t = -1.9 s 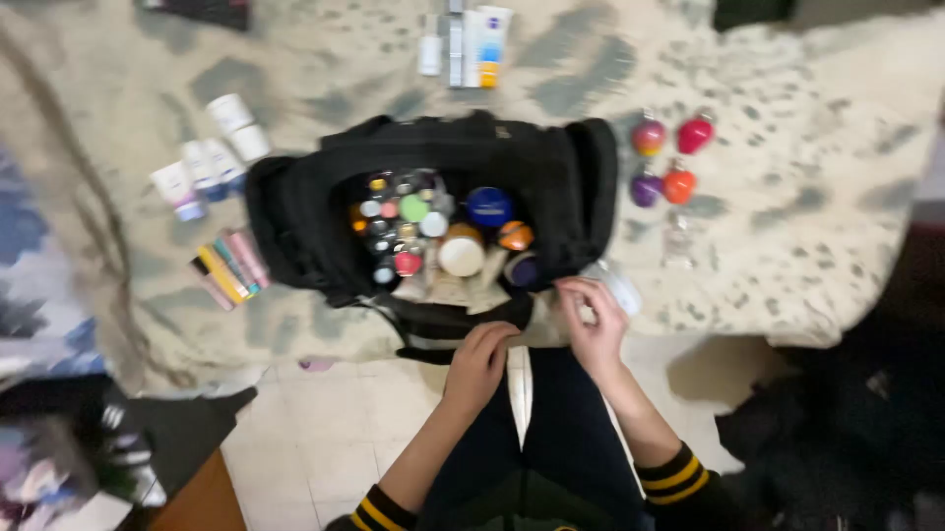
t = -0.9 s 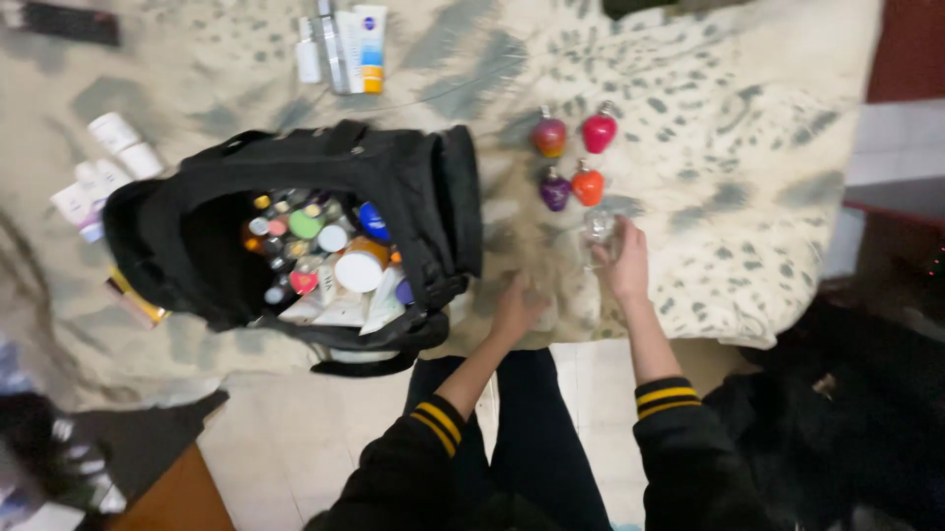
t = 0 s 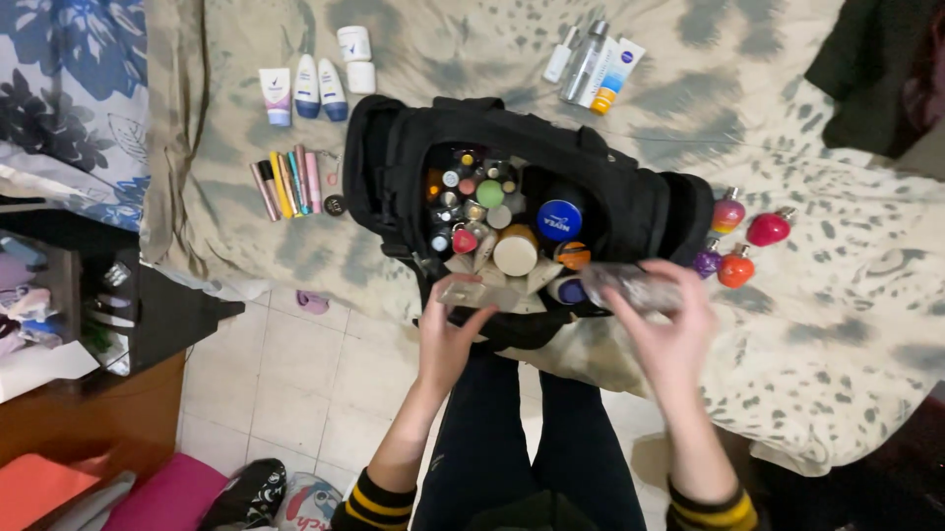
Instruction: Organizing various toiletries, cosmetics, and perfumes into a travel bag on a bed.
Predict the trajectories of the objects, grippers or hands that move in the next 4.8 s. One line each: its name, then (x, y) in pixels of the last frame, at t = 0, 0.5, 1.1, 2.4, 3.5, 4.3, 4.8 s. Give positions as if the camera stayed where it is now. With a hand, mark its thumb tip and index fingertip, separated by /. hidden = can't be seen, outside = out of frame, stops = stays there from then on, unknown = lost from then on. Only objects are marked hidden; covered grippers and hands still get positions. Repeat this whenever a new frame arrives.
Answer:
flat clear perfume bottle: (478, 295) (427, 265) (422, 261) (447, 203) (447, 222) (437, 225) (437, 225)
clear glass perfume bottle with silver top: (632, 288) (529, 209) (520, 212) stops
orange perfume bottle: (735, 268) (735, 268) (735, 268) (735, 268) (735, 268) (749, 274) (738, 289)
left hand: (494, 309)/(470, 277) (443, 277)/(419, 248) (443, 277)/(420, 247) (406, 230)/(375, 195) (414, 230)/(385, 196) (705, 337)/(718, 319) (721, 271)/(711, 246)
right hand: (613, 291)/(650, 266) (515, 212)/(534, 199) (513, 215)/(528, 201) (440, 210)/(462, 194) (430, 239)/(439, 212) (744, 285)/(773, 263) (730, 294)/(762, 277)

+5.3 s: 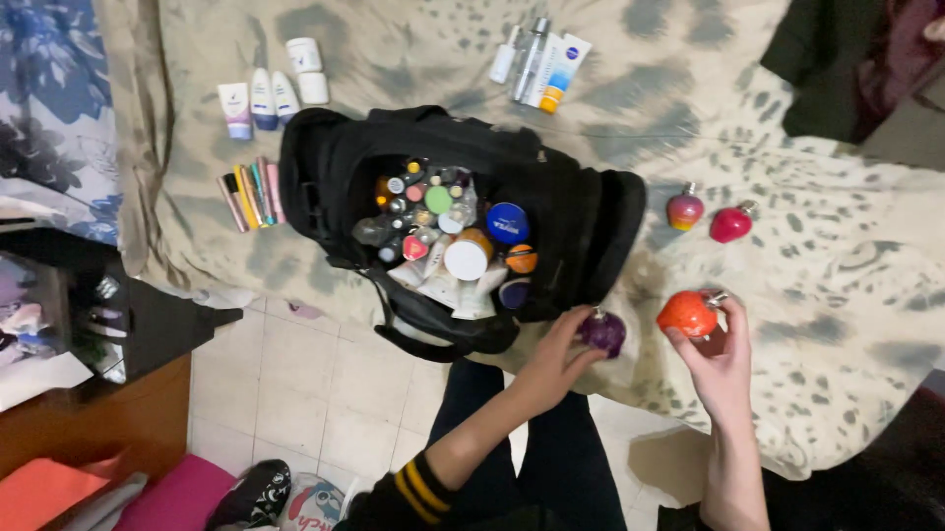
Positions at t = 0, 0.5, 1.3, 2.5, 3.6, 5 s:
orange perfume bottle: (688, 314) (483, 224) (475, 174) (482, 184) stops
purple perfume bottle: (601, 333) (439, 271) (417, 251) hidden (395, 170) (395, 170)
red-pink perfume bottle: (729, 223) (729, 223) (729, 223) (729, 223) (736, 230) (576, 261)
pink and yellow perfume bottle: (684, 209) (684, 209) (684, 209) (684, 209) (690, 213) (523, 307)
left hand: (600, 352)/(585, 307) (441, 294)/(420, 258) (410, 269)/(393, 234) (353, 234)/(342, 201) (728, 274)/(724, 222) (524, 342)/(509, 288)
right hand: (673, 331)/(709, 298) (463, 240)/(483, 207) (464, 192)/(472, 173) (419, 190)/(421, 187) (746, 234)/(778, 201) (610, 273)/(617, 260)

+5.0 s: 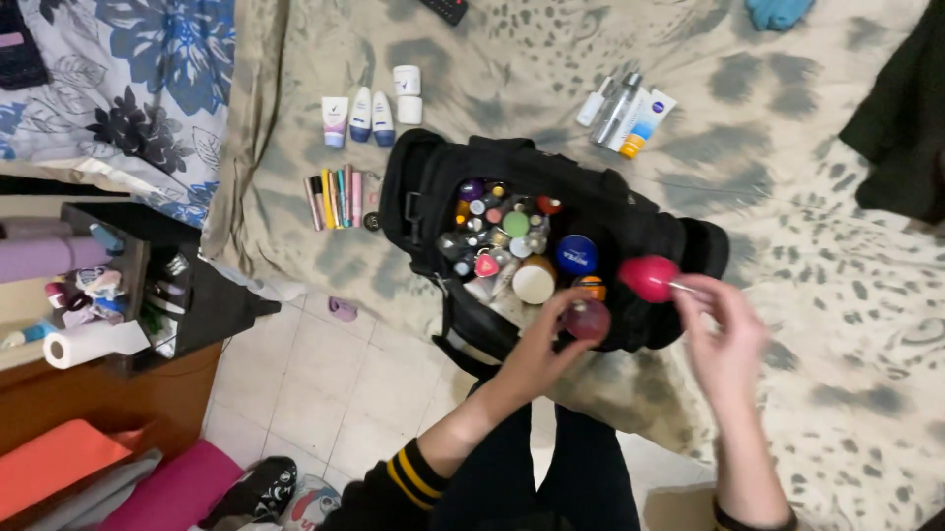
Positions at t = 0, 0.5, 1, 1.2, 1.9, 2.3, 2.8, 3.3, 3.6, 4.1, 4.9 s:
red-pink perfume bottle: (650, 277) (503, 199) (492, 185) (487, 179) hidden hidden hidden hidden hidden hidden hidden
pink and yellow perfume bottle: (585, 319) (433, 293) (415, 292) (421, 283) (474, 195) hidden hidden hidden hidden hidden hidden
Nivea sunscreen tube: (647, 124) (647, 124) (647, 124) (647, 124) (647, 124) (647, 124) (647, 124) (647, 124) (647, 130) (638, 132) (688, 138)
slim white tube: (629, 119) (629, 119) (629, 119) (629, 119) (629, 119) (629, 119) (629, 119) (629, 119) (628, 129) (619, 131) (651, 131)
tall clear bottle with silver cap: (614, 109) (614, 109) (614, 109) (614, 109) (614, 109) (614, 109) (614, 109) (614, 109) (615, 113) (608, 125) (581, 87)
small white bottle with silver cap: (594, 103) (594, 103) (594, 103) (594, 103) (594, 103) (594, 103) (594, 103) (594, 103) (593, 104) (594, 117) (551, 105)
left hand: (594, 346)/(586, 294) (452, 316)/(433, 278) (436, 315)/(419, 279) (440, 306)/(421, 267) (439, 269)/(430, 229) (435, 266)/(429, 227) (446, 265)/(446, 235) (568, 137)/(571, 116) (602, 132)/(584, 100) (608, 135)/(590, 115) (577, 112)/(570, 86)
right hand: (682, 292)/(690, 280) (511, 205)/(518, 200) (508, 182)/(526, 176) (481, 213)/(496, 198) (482, 215)/(487, 206) (484, 188)/(484, 183) (499, 222)/(503, 210) (640, 168)/(651, 156) (626, 149)/(638, 151) (616, 139)/(619, 139) (645, 159)/(650, 146)

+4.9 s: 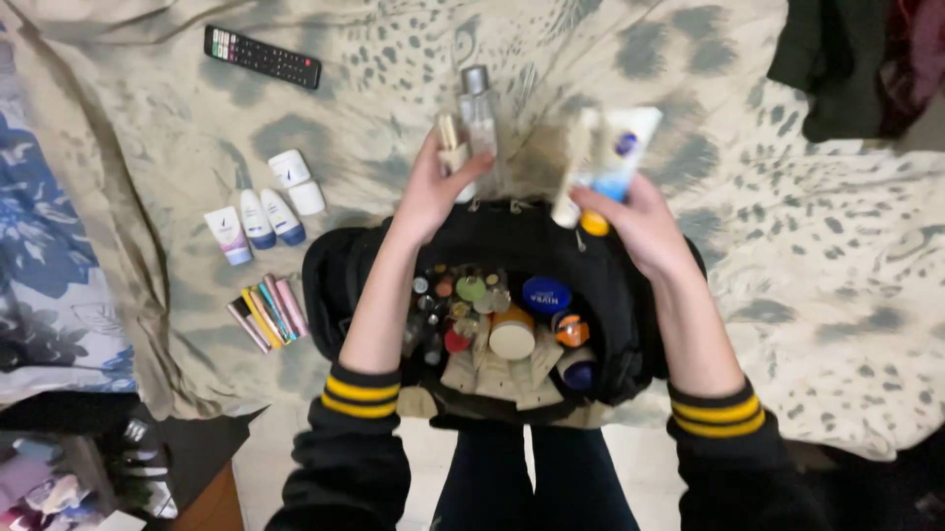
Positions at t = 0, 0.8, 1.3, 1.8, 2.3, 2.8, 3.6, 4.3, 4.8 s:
Nivea sunscreen tube: (620, 165) (498, 433) (512, 394) (474, 338) (471, 338) (451, 368) stops
slim white tube: (576, 165) (499, 334) (463, 412) (442, 410) (442, 415) (439, 412) (422, 342) (423, 343) (420, 362)
tall clear bottle with silver cap: (480, 125) (476, 430) (451, 419) (434, 423) (433, 428) (442, 427) (418, 432) (414, 423) (420, 442)
small white bottle with silver cap: (453, 155) (453, 432) (437, 429) (419, 432) (422, 436) (428, 433) (407, 433) (404, 426) (420, 429)
left hand: (486, 160)/(467, 126) (468, 459)/(474, 419) (443, 444)/(449, 408) (428, 446)/(430, 415) (428, 450)/(432, 417) (437, 451)/(440, 417) (422, 455)/(421, 421) (421, 444)/(412, 429) (444, 452)/(424, 432)
right hand: (579, 197)/(578, 176) (490, 454)/(491, 417) (512, 406)/(504, 384) (464, 336)/(475, 317) (466, 343)/(470, 322) (448, 419)/(443, 392) (422, 346)/(424, 337) (428, 348)/(431, 343) (427, 458)/(415, 406)

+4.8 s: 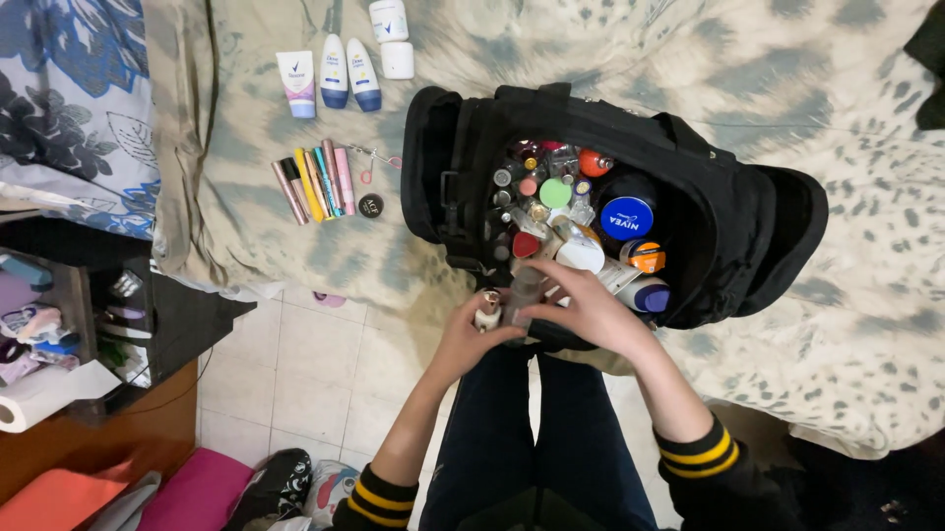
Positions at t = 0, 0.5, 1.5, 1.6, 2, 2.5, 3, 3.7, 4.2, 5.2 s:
tall clear bottle with silver cap: (521, 298) (629, 233) (679, 259) (677, 260) (697, 257) (632, 213) (622, 201) (603, 196) stops
small white bottle with silver cap: (489, 310) (510, 279) (496, 200) (492, 201) hidden hidden hidden hidden hidden hidden
bunch of colorful mascaras and makeup pens: (303, 186) (303, 186) (303, 186) (303, 186) (303, 186) (303, 186) (303, 186) (303, 186) (303, 186) (341, 191)
left hand: (519, 330)/(500, 308) (515, 286)/(514, 265) (492, 207)/(500, 197) (488, 215)/(496, 203) (505, 237)/(516, 204) (557, 309)/(571, 294) (530, 318)/(539, 304) (472, 320)/(480, 310) (330, 259)/(325, 245) (346, 182)/(325, 181)
right hand: (524, 316)/(516, 266) (628, 251)/(657, 217) (672, 280)/(700, 248) (670, 282)/(696, 251) (686, 278)/(715, 245) (626, 218)/(648, 183) (617, 203)/(646, 163) (570, 303)/(568, 291) (396, 288)/(388, 284) (359, 192)/(367, 185)

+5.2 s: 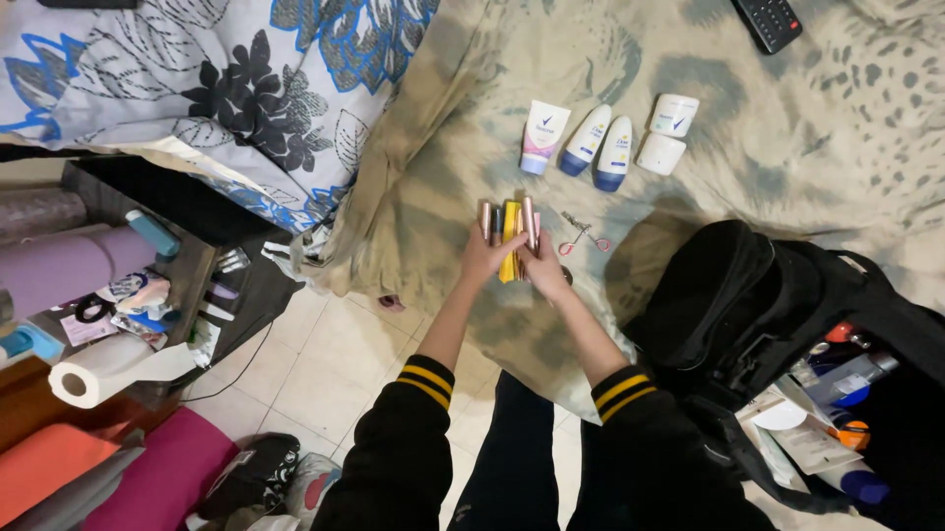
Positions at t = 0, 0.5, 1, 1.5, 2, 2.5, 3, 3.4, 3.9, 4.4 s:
bunch of colorful mascaras and makeup pens: (505, 239) (501, 265) (500, 269) (494, 256) stops
light pink mascara tube: (534, 233) (532, 254) (529, 275) (575, 302) (775, 318) hidden hidden hidden (815, 340) (704, 335)
rose-gold mascara tube: (527, 223) (527, 250) (539, 261) (592, 283) (815, 312) (808, 296) (786, 297) (827, 312) (847, 302) (781, 320)
black duffel bag: (805, 369) (805, 369) (805, 369) (805, 369) (832, 396) (832, 386) (813, 383) (821, 384) (922, 425) (922, 425)
left hand: (523, 237)/(488, 220) (521, 263)/(512, 241) (512, 269)/(499, 250) (543, 294)/(541, 275) (651, 314)/(640, 302) (578, 288)/(569, 277) (626, 325)/(636, 299) (610, 319)/(605, 288) (692, 347)/(709, 325) (690, 333)/(689, 303)
right hand: (518, 243)/(522, 235) (512, 274)/(519, 250) (526, 281)/(534, 269) (574, 308)/(581, 291) (755, 322)/(760, 296) (769, 319)/(783, 292) (753, 326)/(775, 288) (787, 346)/(802, 310) (790, 330)/(783, 291) (742, 348)/(744, 308)

